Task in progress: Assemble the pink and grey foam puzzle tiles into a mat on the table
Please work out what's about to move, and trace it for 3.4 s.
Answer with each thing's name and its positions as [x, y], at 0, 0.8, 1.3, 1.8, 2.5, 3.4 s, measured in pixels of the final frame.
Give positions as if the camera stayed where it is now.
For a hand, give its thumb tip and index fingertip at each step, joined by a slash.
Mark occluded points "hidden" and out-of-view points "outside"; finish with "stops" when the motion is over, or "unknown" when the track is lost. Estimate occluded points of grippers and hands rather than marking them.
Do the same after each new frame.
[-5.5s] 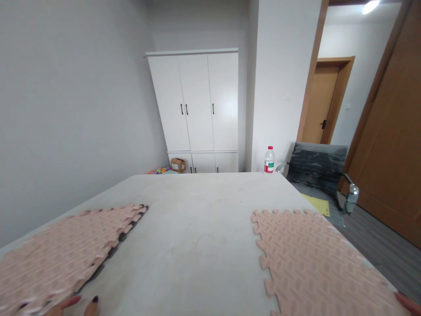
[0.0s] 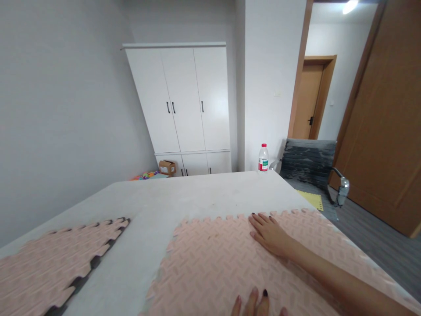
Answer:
pink foam puzzle tile: [49, 263] [49, 263] [64, 248] [81, 231] [283, 199] [272, 194]

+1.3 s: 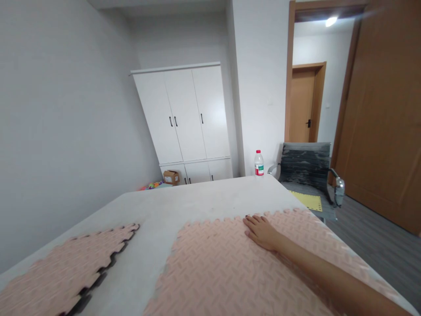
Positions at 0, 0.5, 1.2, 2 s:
pink foam puzzle tile: [91, 244] [111, 224] [273, 200] [264, 196]

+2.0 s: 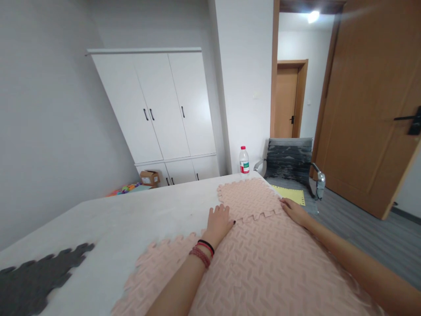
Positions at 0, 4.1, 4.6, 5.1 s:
dark grey foam puzzle tile: [30, 283] [99, 201] [193, 209] [190, 211]
left hand: [233, 221]/[230, 211] [69, 251]/[71, 246] [152, 233]/[152, 231] [151, 234]/[149, 237]

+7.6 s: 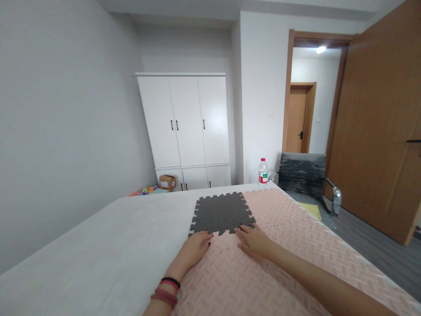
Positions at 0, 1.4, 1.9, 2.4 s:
right hand: [240, 246]/[236, 232] [248, 223]/[247, 215] unknown

